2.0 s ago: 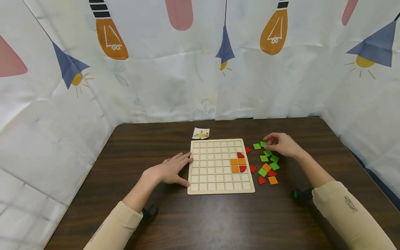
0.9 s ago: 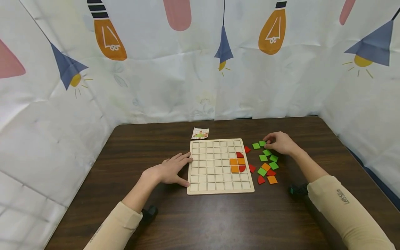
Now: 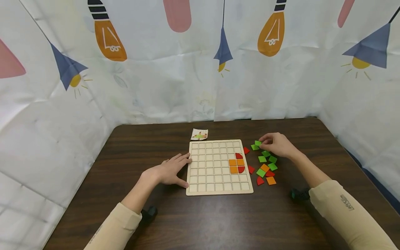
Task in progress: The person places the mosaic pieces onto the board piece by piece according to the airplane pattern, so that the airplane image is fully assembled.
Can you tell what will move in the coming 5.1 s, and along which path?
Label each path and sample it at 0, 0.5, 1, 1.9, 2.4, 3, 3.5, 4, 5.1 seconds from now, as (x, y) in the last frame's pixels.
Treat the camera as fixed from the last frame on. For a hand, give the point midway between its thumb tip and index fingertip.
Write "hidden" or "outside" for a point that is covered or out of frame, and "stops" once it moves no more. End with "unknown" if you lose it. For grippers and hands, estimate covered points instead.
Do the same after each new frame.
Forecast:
green square tile: (258, 143) (247, 150) (238, 156) (228, 161) (225, 163) stops
right hand: (255, 145) (244, 151) (235, 158) (223, 163) (221, 165) (229, 159) (244, 150) (253, 146) (252, 148)

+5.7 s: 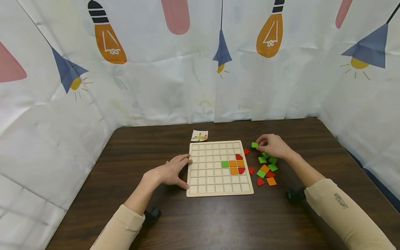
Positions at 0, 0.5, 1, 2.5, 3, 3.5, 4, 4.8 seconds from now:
green square tile: (255, 145) (251, 147) (244, 152) (227, 167) (227, 170) stops
right hand: (252, 147) (248, 149) (241, 154) (224, 170) (223, 173) (222, 174) (227, 168) (248, 160)

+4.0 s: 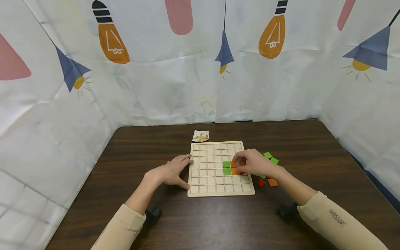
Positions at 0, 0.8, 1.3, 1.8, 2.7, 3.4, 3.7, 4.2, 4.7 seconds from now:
green square tile: (264, 160) (264, 160) (264, 160) (263, 160) (255, 156) (240, 159) (234, 160) (225, 162) (222, 163)
right hand: (229, 169) (249, 160) (259, 161) (259, 162) (252, 159) (236, 162) (229, 163) (221, 165) (217, 165)

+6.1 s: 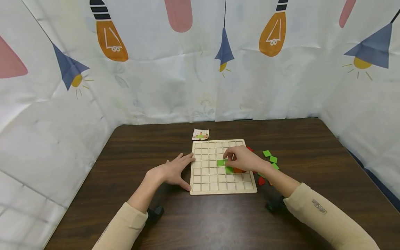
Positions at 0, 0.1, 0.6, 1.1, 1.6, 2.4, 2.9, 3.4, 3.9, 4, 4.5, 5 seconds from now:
green square tile: (267, 153) (267, 153) (267, 153) (267, 153) (267, 153) (264, 150) (263, 148) (257, 148) (247, 154) (245, 155) (236, 161) (228, 165)
right hand: (219, 164) (222, 163) (241, 156) (256, 153) (263, 152) (262, 152) (261, 150) (254, 151) (245, 156) (243, 157) (233, 163) (224, 168)

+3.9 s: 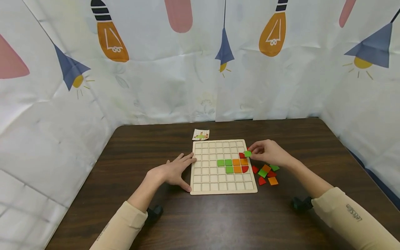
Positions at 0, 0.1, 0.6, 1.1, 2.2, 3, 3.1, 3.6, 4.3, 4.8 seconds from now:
green square tile: (248, 153) (246, 155) (236, 161) (228, 165) (221, 169) stops
right hand: (245, 156) (243, 157) (234, 163) (225, 167) (217, 172) (228, 166) (230, 165) (246, 160) (266, 156) (269, 159)

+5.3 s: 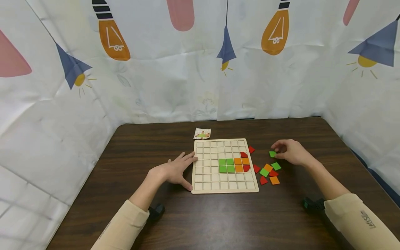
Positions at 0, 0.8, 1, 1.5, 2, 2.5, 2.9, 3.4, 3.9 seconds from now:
green square tile: (273, 154) (273, 152) (272, 150) (267, 150) (257, 151) (246, 152) (238, 154) (228, 158) (219, 160)
right hand: (270, 154) (270, 155) (270, 153) (265, 153) (255, 153) (244, 154) (234, 157) (224, 160) (215, 162)

